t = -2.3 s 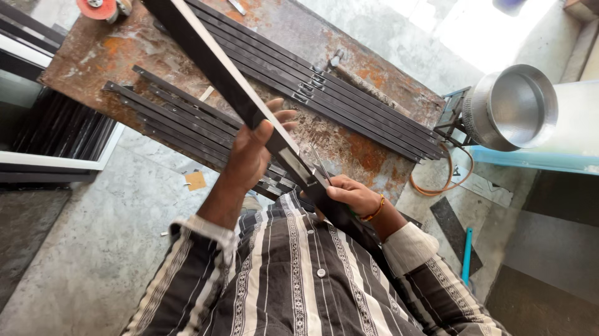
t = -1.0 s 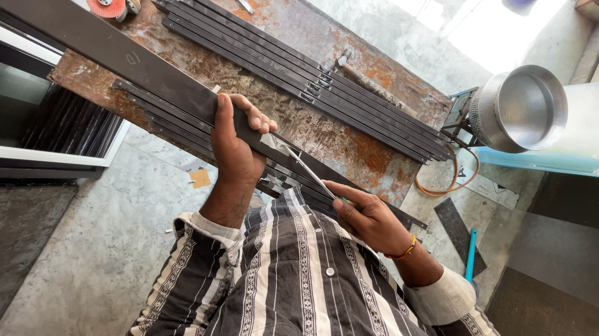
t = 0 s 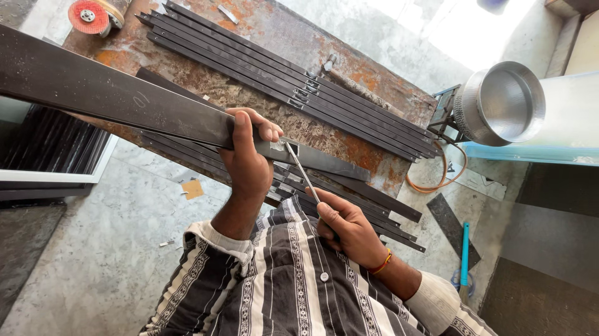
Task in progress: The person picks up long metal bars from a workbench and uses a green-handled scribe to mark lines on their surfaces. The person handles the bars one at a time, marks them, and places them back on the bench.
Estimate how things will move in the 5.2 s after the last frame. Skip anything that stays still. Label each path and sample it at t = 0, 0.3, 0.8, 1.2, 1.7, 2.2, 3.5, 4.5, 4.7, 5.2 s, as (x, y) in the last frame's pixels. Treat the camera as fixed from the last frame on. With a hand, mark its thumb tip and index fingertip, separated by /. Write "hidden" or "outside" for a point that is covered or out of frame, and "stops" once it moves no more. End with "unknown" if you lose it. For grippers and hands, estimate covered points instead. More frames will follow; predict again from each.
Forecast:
green-handled screwdriver (scribe): (314, 196) (317, 200) (315, 200) (373, 190) (300, 150) (291, 165) (314, 190) (322, 198) (323, 187) (326, 192)
long dark notched metal bar: (281, 149) (286, 152) (287, 148) (251, 127) (281, 166) (284, 168) (297, 174) (305, 177) stops
left hand: (241, 114)/(254, 120) (252, 120)/(265, 125) (254, 120)/(267, 116) (150, 91)/(196, 71) (204, 97)/(254, 108) (212, 100)/(261, 112) (231, 103)/(278, 114) (249, 104)/(299, 107) (249, 103)/(297, 108) (250, 104)/(300, 104)
right hand: (323, 205)/(307, 188) (325, 208)/(307, 194) (320, 207)/(302, 199) (348, 216)/(353, 222) (292, 170)/(285, 157) (300, 179)/(299, 163) (310, 176)/(310, 171) (322, 181)/(321, 174) (321, 186)/(315, 175) (323, 183)/(322, 175)

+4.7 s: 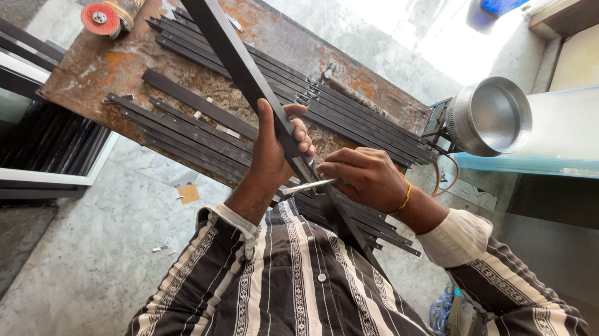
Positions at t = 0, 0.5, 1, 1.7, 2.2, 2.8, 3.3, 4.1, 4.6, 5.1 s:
green-handled screwdriver (scribe): (328, 182) (330, 187) (326, 183) (341, 152) (316, 177) (331, 159) (319, 156) (321, 166) stops
long dark notched metal bar: (306, 173) (309, 175) (313, 176) (293, 171) (281, 175) (309, 155) (302, 161) (296, 169) stops
left hand: (259, 102)/(303, 109) (259, 102)/(305, 105) (270, 106)/(315, 109) (228, 110)/(280, 106) (203, 112)/(259, 101) (295, 149)/(295, 150) (283, 148)/(290, 149) (281, 150)/(287, 162) (286, 170)/(290, 166) (287, 167)/(287, 161)
right hand: (325, 182)/(321, 170) (327, 179)/(326, 170) (330, 182)/(326, 175) (326, 158)/(326, 154) (320, 202)/(297, 178) (316, 193)/(313, 163) (301, 193)/(310, 158) (304, 200)/(302, 169) (304, 204)/(301, 169) (302, 202)/(307, 167)

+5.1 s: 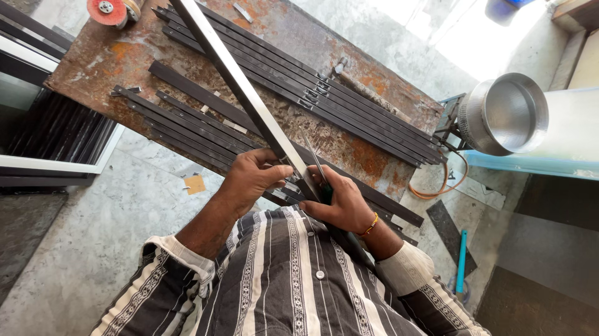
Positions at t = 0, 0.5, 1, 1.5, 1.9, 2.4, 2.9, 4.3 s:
green-handled screwdriver (scribe): (319, 170) (325, 168) (321, 174) (316, 169) (313, 175) (309, 194) (331, 146) (312, 111)
long dark notched metal bar: (299, 172) (300, 170) (298, 175) (301, 172) (297, 171) (281, 182) (317, 143) (305, 136)
left hand: (288, 170)/(288, 162) (291, 162)/(292, 163) (289, 168)/(290, 169) (290, 168)/(290, 169) (283, 174)/(297, 164) (271, 170)/(280, 178) (260, 167)/(265, 174) (206, 202)/(200, 202)
right hand: (302, 207)/(309, 169) (307, 205)/(308, 173) (304, 210)/(307, 175) (309, 208)/(314, 175) (305, 211)/(313, 173) (311, 219)/(304, 194) (329, 158)/(334, 152) (317, 118)/(320, 114)

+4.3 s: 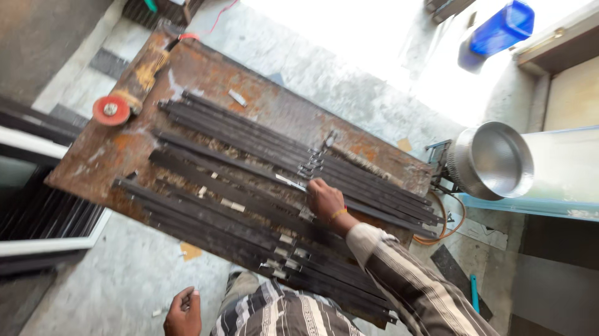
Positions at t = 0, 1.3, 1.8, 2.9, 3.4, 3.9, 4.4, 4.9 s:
green-handled screwdriver (scribe): (301, 188) (333, 278) (358, 297) (308, 303) (307, 299) (324, 301) (315, 297) (321, 267)
long dark notched metal bar: (304, 175) (279, 251) (270, 252) (269, 256) (261, 262) (262, 252) (258, 254) (259, 247)
left hand: (198, 287)/(191, 286) (230, 226)/(264, 222) (208, 227)/(253, 228) (209, 232)/(253, 234) (195, 238)/(242, 236) (196, 230)/(242, 229) (191, 231)/(236, 229) (191, 225)/(239, 225)
right hand: (307, 194)/(310, 190) (342, 287)/(335, 273) (372, 314)/(348, 290) (331, 324)/(307, 300) (321, 321)/(308, 299) (341, 322)/(329, 301) (331, 316)/(321, 295) (324, 290)/(327, 271)

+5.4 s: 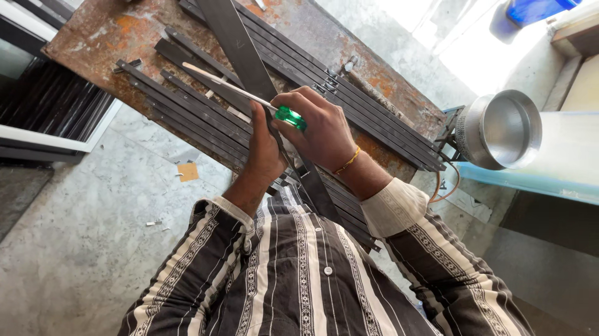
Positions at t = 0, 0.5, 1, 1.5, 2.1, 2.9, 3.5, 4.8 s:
green-handled screwdriver (scribe): (255, 99) (320, 139) (341, 134) (331, 175) (320, 191) (318, 188) (335, 169) (334, 148)
long dark notched metal bar: (293, 158) (303, 168) (261, 166) (272, 161) (279, 157) (275, 154) (292, 154) (311, 152)
left hand: (251, 107)/(291, 102) (266, 113)/(310, 128) (198, 129)/(246, 123) (216, 113)/(259, 120) (223, 108)/(270, 113) (221, 103)/(269, 112) (243, 94)/(290, 113) (306, 94)/(305, 112)
right hand: (274, 123)/(278, 103) (317, 134)/(321, 127) (349, 143)/(350, 136) (346, 183)/(341, 171) (334, 205)/(325, 189) (330, 201)/(319, 184) (353, 186)/(335, 168) (305, 178)/(335, 155)

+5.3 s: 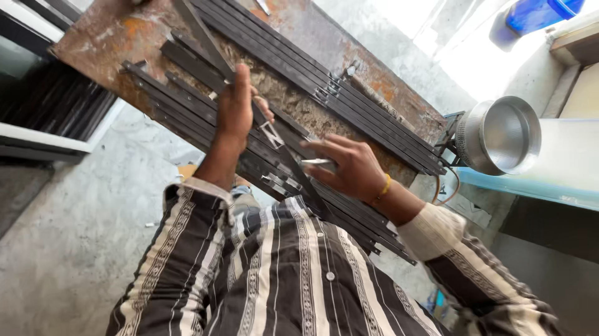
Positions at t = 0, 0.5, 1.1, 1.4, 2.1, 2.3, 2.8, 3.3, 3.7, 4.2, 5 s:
green-handled screwdriver (scribe): (328, 161) (306, 149) (313, 169) (311, 166) (325, 180) (325, 172) (312, 179) (318, 176) (321, 173) (313, 165) (318, 174)
long dark notched metal bar: (272, 135) (291, 141) (293, 152) (294, 154) (294, 154) (297, 156) (295, 161) (300, 159) (298, 154) stops
left hand: (239, 68)/(254, 94) (273, 79)/(281, 103) (278, 88)/(283, 114) (282, 93)/(286, 115) (281, 91)/(284, 115) (286, 92)/(287, 117) (286, 97)/(288, 122) (291, 98)/(291, 126) (292, 97)/(293, 121) (294, 100)/(294, 126) (295, 101)/(294, 127)
right hand: (302, 167)/(301, 146) (292, 155)/(292, 149) (300, 156)/(297, 151) (296, 160)/(294, 153) (302, 169)/(306, 157) (303, 166)/(303, 159) (298, 165)/(298, 158) (303, 165)/(303, 159) (305, 169)/(300, 157) (307, 169)/(305, 160) (303, 164)/(302, 157)

